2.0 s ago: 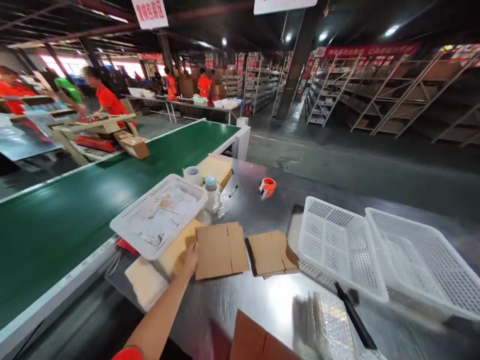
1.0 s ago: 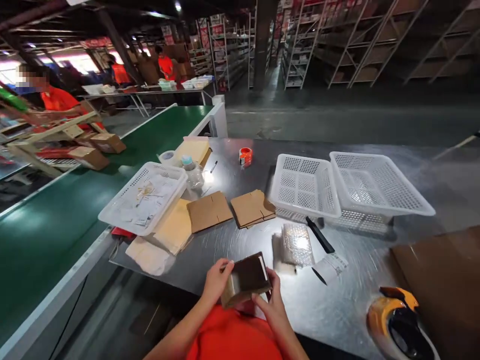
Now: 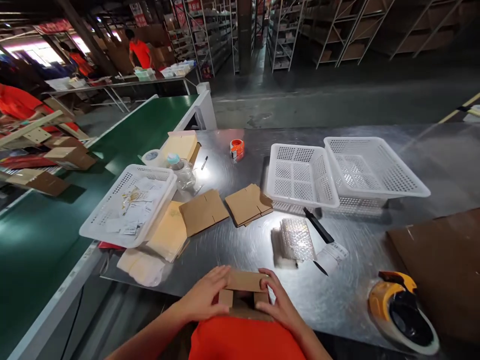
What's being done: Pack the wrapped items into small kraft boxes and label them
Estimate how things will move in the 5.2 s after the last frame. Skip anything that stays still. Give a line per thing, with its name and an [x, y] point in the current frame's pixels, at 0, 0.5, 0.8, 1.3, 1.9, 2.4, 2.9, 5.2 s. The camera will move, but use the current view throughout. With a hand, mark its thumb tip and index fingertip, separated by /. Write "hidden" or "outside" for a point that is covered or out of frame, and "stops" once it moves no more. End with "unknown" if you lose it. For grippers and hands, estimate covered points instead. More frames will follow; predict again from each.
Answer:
small kraft box: [245, 294] [245, 290] [242, 287] [237, 289] [256, 281] [219, 282] [212, 275] [229, 280]
yellow tape dispenser: [401, 313] [401, 313] [401, 313] [411, 313] [255, 299] [243, 294] [232, 292] hidden
left hand: [229, 311]/[236, 285] [236, 308]/[236, 284] [229, 306]/[243, 289] [221, 302]/[235, 288] [232, 313]/[240, 281] [219, 297]/[223, 277] [218, 270]/[215, 281] [233, 303]/[238, 263]
right hand: [257, 298]/[262, 291] [257, 282]/[260, 270] [255, 278]/[257, 270] [377, 303]/[383, 313] [284, 299]/[281, 316] [270, 285]/[280, 304] [260, 285]/[277, 301] unknown

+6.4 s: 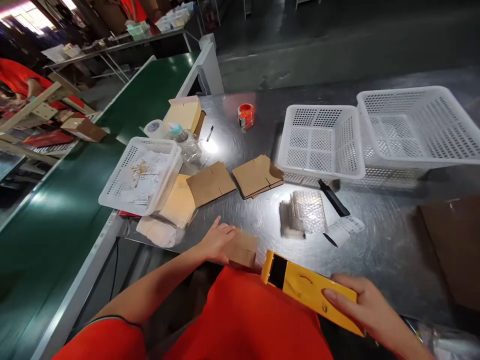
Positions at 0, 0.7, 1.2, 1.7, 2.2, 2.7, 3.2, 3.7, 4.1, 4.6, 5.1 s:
small kraft box: [240, 250] [239, 249] [231, 244] [304, 304] [244, 249] [240, 253] [248, 252] [250, 251] [245, 253] [247, 252] [250, 255]
yellow tape dispenser: [311, 291] [307, 274] [275, 258] [387, 295] [400, 285] [394, 280] stops
bubble-wrapped item: [308, 211] [308, 211] [308, 211] [308, 211] [308, 211] [305, 206] [237, 250] [239, 249] [246, 245] [246, 245] hidden
left hand: [229, 265]/[241, 233] [226, 262]/[239, 233] [245, 265]/[256, 235] [289, 331]/[306, 285] [236, 260]/[228, 234] [224, 241]/[225, 235] [228, 244]/[235, 240] [229, 244]/[235, 238] [229, 243]/[229, 231] [244, 249]/[235, 222] [242, 271]/[242, 247]
right hand: [316, 286]/[335, 304] [311, 273]/[322, 284] [275, 254]/[281, 258] [351, 284]/[358, 297] [382, 277]/[390, 284] [304, 211]/[316, 209] [252, 259]/[243, 256] [240, 262]/[239, 256] [260, 253]/[253, 245] [257, 250]/[262, 236] [268, 246]/[262, 254]

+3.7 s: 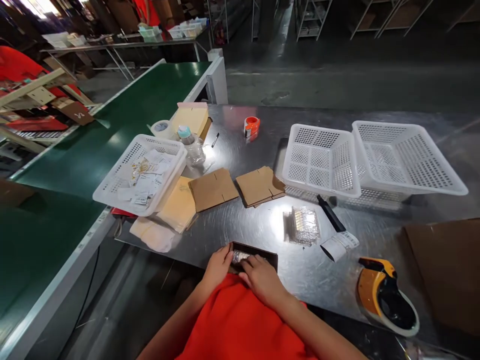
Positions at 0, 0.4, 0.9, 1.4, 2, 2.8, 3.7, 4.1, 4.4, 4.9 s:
small kraft box: [253, 261] [249, 262] [249, 262] [253, 265] [247, 262] [249, 261] [247, 261] [255, 265] [233, 259] [226, 254]
yellow tape dispenser: [386, 296] [386, 296] [386, 296] [386, 296] [386, 296] [386, 296] [385, 295] [346, 304] [258, 268] [263, 269]
left hand: [232, 252]/[237, 246] [233, 251]/[231, 239] [246, 259]/[237, 230] [244, 281]/[245, 257] [241, 263]/[237, 245] [239, 278]/[248, 250] [231, 268]/[246, 260] [238, 275]/[251, 264] [244, 277]/[252, 257] [233, 245]/[240, 255]
right hand: [243, 272]/[242, 265] [266, 263]/[258, 255] [259, 260]/[263, 246] [272, 257]/[265, 264] [263, 264]/[265, 265] [260, 254]/[262, 248] [370, 283]/[384, 293] [375, 325]/[360, 327] [274, 262]/[281, 280] [275, 264]/[285, 280]

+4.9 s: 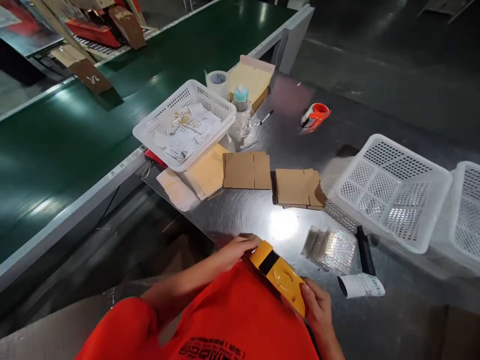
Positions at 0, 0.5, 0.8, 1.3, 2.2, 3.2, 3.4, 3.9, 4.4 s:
small kraft box: [247, 245] [249, 243] [249, 243] [247, 246] [245, 252] [267, 264] [265, 264] [255, 254] [256, 253]
yellow tape dispenser: [280, 277] [277, 275] [276, 273] [274, 273] [275, 270] [325, 323] [319, 316] [318, 312] [321, 316]
left hand: [258, 241]/[260, 252] [259, 244]/[257, 244] [253, 243]/[250, 249] [241, 235]/[243, 239] [246, 265]/[256, 238] [250, 268]/[263, 240] [247, 267]/[261, 239] [265, 284]/[282, 260] [261, 279]/[278, 259]
right hand: [301, 283]/[300, 300] [299, 281]/[303, 299] [296, 280]/[302, 299] [292, 277]/[299, 299] [292, 272]/[300, 293] [328, 325]/[343, 345] [326, 320]/[335, 337] [317, 315]/[322, 326] [319, 316]/[322, 325]

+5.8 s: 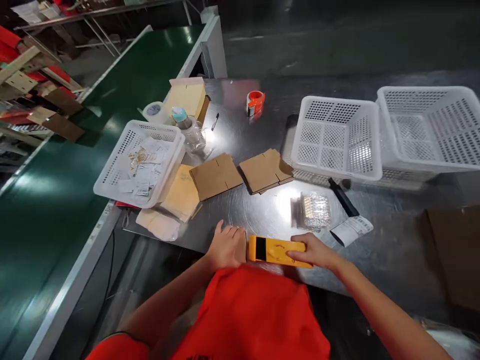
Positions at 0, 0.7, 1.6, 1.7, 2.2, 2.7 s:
small kraft box: [234, 248] [257, 249] [241, 248] [243, 245] [243, 245] [236, 246]
yellow tape dispenser: [279, 251] [302, 258] [274, 255] [304, 260] [278, 250] [273, 250]
left hand: [245, 264]/[245, 232] [252, 268]/[257, 235] [240, 256]/[245, 230] [239, 257]/[243, 230] [242, 258]/[247, 228] [255, 260]/[258, 238]
right hand: [287, 254]/[301, 256] [304, 258]/[316, 262] [282, 259]/[294, 261] [311, 263]/[323, 267] [280, 249]/[285, 247] [272, 242]/[278, 237]

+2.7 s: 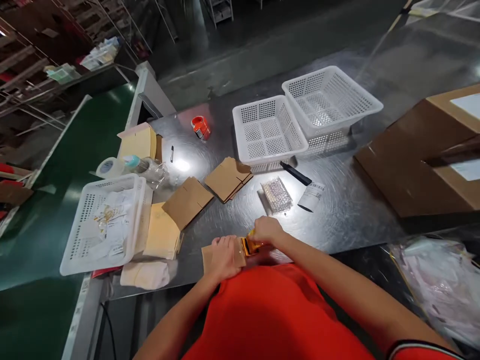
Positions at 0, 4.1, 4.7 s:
small kraft box: [222, 256] [337, 231] [337, 231]
yellow tape dispenser: [255, 243] [380, 215] [380, 215]
small kraft box: [187, 202] [241, 253] [243, 255]
left hand: [244, 261]/[240, 238] [230, 252]/[231, 247] [244, 275]/[241, 245]
right hand: [251, 236]/[256, 229] [255, 244]/[256, 247] [251, 243]/[250, 236]

